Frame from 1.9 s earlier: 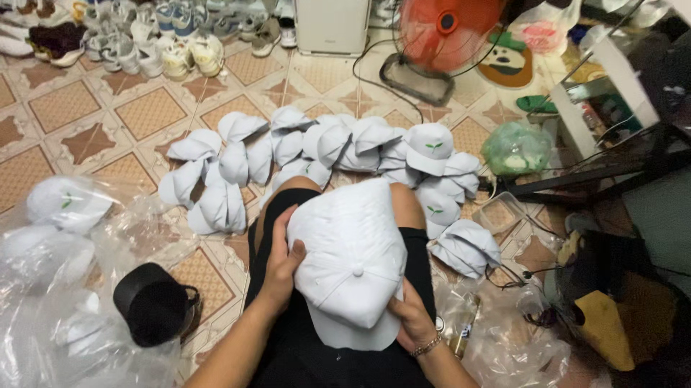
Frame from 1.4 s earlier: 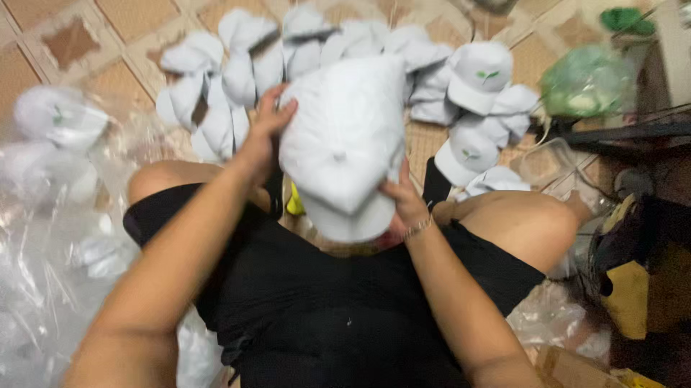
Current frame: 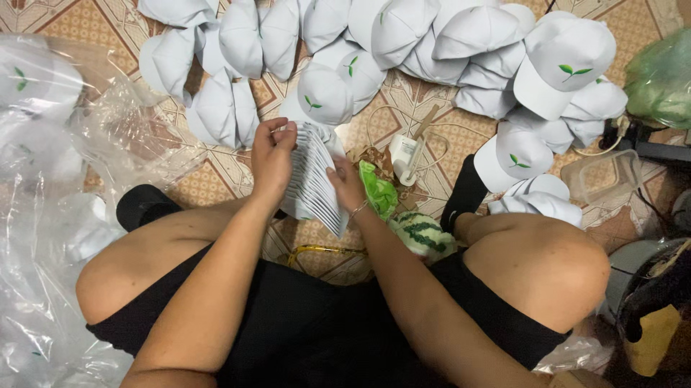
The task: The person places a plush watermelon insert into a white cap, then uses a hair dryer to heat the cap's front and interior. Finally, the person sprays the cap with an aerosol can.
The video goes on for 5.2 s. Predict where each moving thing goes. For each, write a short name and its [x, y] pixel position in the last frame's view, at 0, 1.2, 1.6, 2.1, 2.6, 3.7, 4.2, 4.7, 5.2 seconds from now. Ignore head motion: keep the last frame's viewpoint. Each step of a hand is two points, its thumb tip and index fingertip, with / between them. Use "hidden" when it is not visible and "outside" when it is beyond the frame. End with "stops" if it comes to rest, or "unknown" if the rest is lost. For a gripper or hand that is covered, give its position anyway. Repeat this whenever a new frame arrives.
stack of white caps: [313, 178] [308, 212] [323, 254] stops
white cap with green sprout logo: hidden [323, 157] [394, 131] [454, 194] [411, 153] [417, 182] [493, 119] [375, 115] [366, 102]
plush watermelon: [421, 237] [421, 237] [421, 237] [421, 237] [421, 237] [421, 237] [421, 237] [421, 237] [417, 256]
left hand: [291, 125]/[287, 122] [277, 111]/[277, 104] [354, 161]/[321, 100] [403, 212]/[366, 189] [320, 99]/[297, 100] [310, 117]/[304, 106] [378, 154]/[355, 141] [369, 148]/[372, 140] [360, 150]/[337, 125]
right hand: [328, 167]/[332, 154] [331, 164]/[331, 162] [407, 214]/[498, 195] [498, 221]/[498, 192] [474, 187]/[479, 165] [502, 197]/[513, 173] [493, 170]/[517, 154] [406, 224]/[413, 216] [424, 271]/[415, 229]

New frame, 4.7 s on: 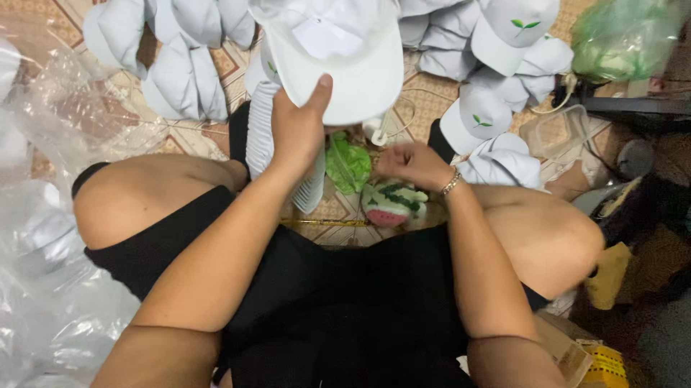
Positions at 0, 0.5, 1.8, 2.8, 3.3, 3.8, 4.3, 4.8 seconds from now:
white cap with green sprout logo: [333, 48] [322, 35] [305, 314] [314, 323] [204, 120] [229, 74] [243, 90] [214, 257]
plush watermelon: [392, 203] [387, 215] [352, 255] [365, 279] [255, 87] [255, 39] [273, 56] [262, 210]
green patterned towel: [347, 164] [347, 164] [347, 164] [347, 164] [347, 164] [347, 164] [346, 164] [483, 234]
left hand: [328, 81]/[332, 78] [320, 84]/[296, 62] [286, 307]/[285, 275] [303, 345]/[295, 277] [184, 150]/[150, 105] [225, 93]/[205, 67] [235, 114]/[211, 76] [202, 287]/[181, 239]
right hand: [372, 169]/[379, 165] [393, 222]/[384, 184] [331, 271]/[381, 258] [335, 315]/[339, 275] [417, 109]/[417, 118] [351, 155]/[379, 144] [388, 151]/[379, 148] [575, 221]/[533, 195]

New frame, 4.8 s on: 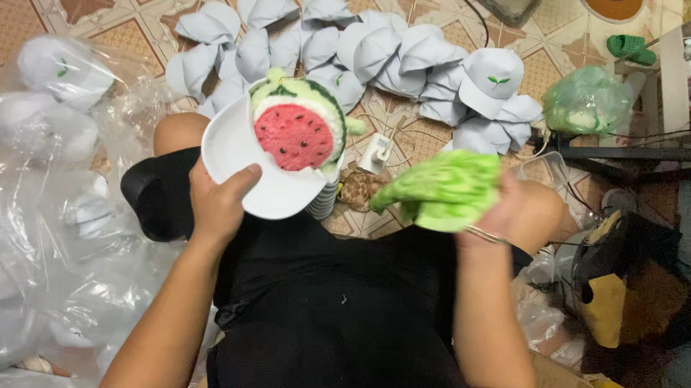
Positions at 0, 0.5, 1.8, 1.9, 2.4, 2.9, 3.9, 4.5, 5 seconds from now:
white cap with green sprout logo: [265, 156] [292, 191] [254, 109] [251, 109] [322, 188] [322, 239] [322, 254] [335, 264] [321, 251]
plush watermelon: [298, 127] [390, 173] [354, 102] [359, 108] [363, 138] [368, 177] [367, 181] [373, 200] [379, 214]
green patterned towel: [445, 189] [319, 254] [292, 141] [294, 142] [327, 208] [373, 194] [382, 187] [440, 265] [365, 222]
brown patterned cloth: [362, 188] hidden [373, 204] [401, 186] [380, 238] [366, 225] [383, 217] [405, 224] [333, 236]
left hand: [255, 169]/[247, 145] [300, 242]/[294, 210] [256, 146]/[258, 135] [265, 152]/[263, 139] [325, 231]/[325, 207] [320, 255]/[323, 220] [311, 257]/[314, 217] [321, 265]/[328, 235] [324, 270]/[328, 269]
right hand: [501, 168]/[473, 155] [320, 191]/[327, 162] [378, 193]/[379, 192] [411, 172]/[416, 186] [328, 277]/[317, 211] [350, 248]/[360, 217] [346, 269]/[339, 244] [347, 261]/[348, 241] [347, 271]/[343, 238]

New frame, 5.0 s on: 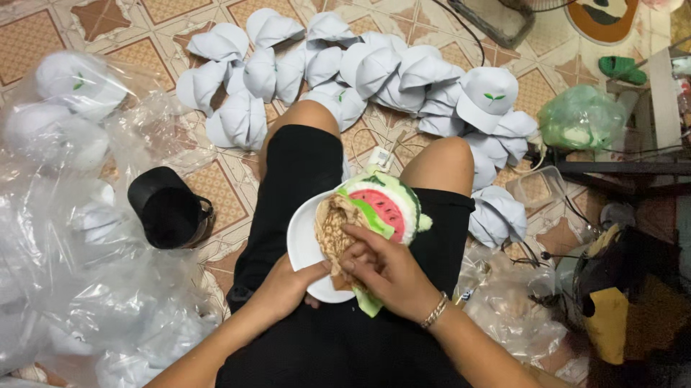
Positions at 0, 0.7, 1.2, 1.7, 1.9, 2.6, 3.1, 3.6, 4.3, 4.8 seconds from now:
white cap with green sprout logo: [324, 246] [327, 243] [329, 243] [331, 236] [334, 242] [340, 243] [336, 224] [316, 96] [334, 115] [333, 123]
plush watermelon: [382, 210] [379, 203] [378, 209] [381, 203] [388, 208] [391, 207] [385, 198] [337, 68] [352, 92] [363, 90]
green patterned towel: [369, 219] [346, 206] [342, 200] [356, 206] [358, 212] [365, 216] [356, 204] [322, 83] [339, 99] [342, 99]
brown patterned cloth: [337, 235] [342, 235] [346, 234] [349, 233] [347, 235] [356, 239] [351, 228] [330, 101] [341, 115] [342, 124]
yellow and navy cloth: [335, 155] [335, 155] [335, 155] [335, 155] [335, 155] [335, 155] [335, 155] [335, 155] [375, 180] [481, 72]
left hand: [327, 264]/[331, 264] [323, 262]/[324, 267] [322, 262]/[318, 271] [337, 277]/[341, 274] [337, 288]/[341, 286] [338, 283]/[340, 279] [319, 218]/[319, 194] [309, 107]/[296, 83] [320, 115]/[314, 91] [315, 130]/[308, 82]
right hand: [350, 263]/[345, 231] [343, 250]/[343, 224] [338, 245]/[330, 217] [374, 270]/[362, 253] [360, 268]/[351, 265] [380, 272]/[379, 273] [385, 259]/[379, 257] [410, 157]/[427, 148] [380, 211]/[391, 212] [480, 161]/[485, 149]

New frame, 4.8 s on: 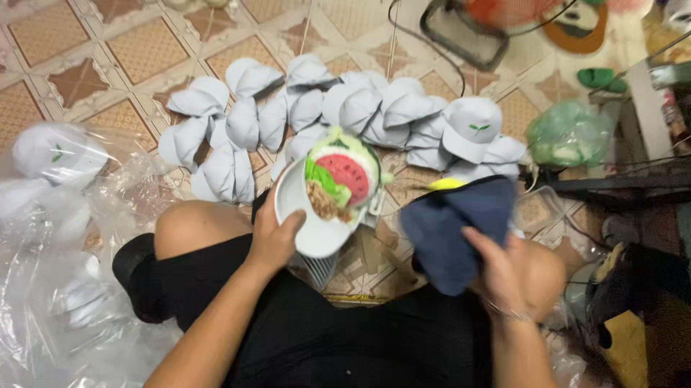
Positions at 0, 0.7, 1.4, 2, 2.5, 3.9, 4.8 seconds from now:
white cap with green sprout logo: [318, 205] [339, 360] [323, 361] [325, 355] [332, 366] [326, 339] [331, 334]
plush watermelon: [345, 170] [426, 296] [434, 331] [436, 329] [428, 325] [426, 304] [393, 299]
yellow and navy cloth: [456, 228] [351, 307] [372, 330] [368, 325] [374, 299] [372, 312] [347, 298]
left hand: [300, 214]/[291, 167] [312, 336]/[317, 306] [313, 339]/[314, 305] [311, 323]/[317, 298] [317, 332]/[322, 311] [311, 342]/[316, 307] [318, 360]/[327, 317]
right hand: [468, 233]/[472, 217] [342, 345]/[337, 296] [334, 374]/[337, 316] [337, 360]/[341, 314] [358, 355]/[350, 310] [367, 357]/[366, 328] [339, 336]/[341, 339]

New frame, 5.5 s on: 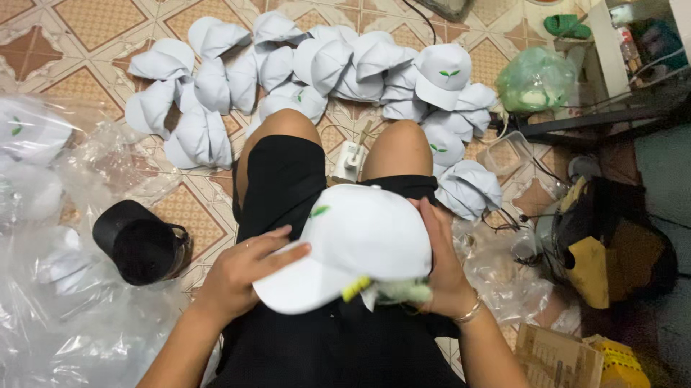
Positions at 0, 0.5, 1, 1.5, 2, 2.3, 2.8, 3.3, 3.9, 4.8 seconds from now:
white cap with green sprout logo: [351, 248] [348, 271] [364, 261] [333, 194] [331, 181] [327, 178] [334, 181] [336, 174] [334, 176] [352, 256]
plush watermelon: [395, 292] [375, 279] [358, 267] [342, 256] [353, 234] [357, 228] [345, 235] [345, 220] [342, 236] hidden
green patterned towel: hidden hidden hidden [322, 227] [324, 220] [325, 216] [326, 208] [330, 195] [330, 202] hidden
yellow and navy cloth: [356, 288] [403, 314] [371, 251] [349, 207] [338, 193] [340, 188] [338, 190] [342, 179] [340, 185] [408, 243]
left hand: [286, 270]/[306, 248] [310, 310]/[304, 280] [326, 246]/[315, 199] [300, 214]/[297, 201] [297, 200]/[301, 194] [294, 207]/[301, 202] [305, 227]/[286, 232] [307, 240]/[301, 258] [319, 212]/[292, 183] [320, 294]/[363, 287]
right hand: [385, 281]/[424, 201] [360, 261]/[386, 203] [378, 277]/[379, 237] [353, 278]/[397, 210] [304, 249]/[300, 224] [311, 232]/[311, 228] [348, 267]/[346, 234] [326, 236]/[325, 228] [348, 220]/[350, 181] [378, 244]/[409, 185]

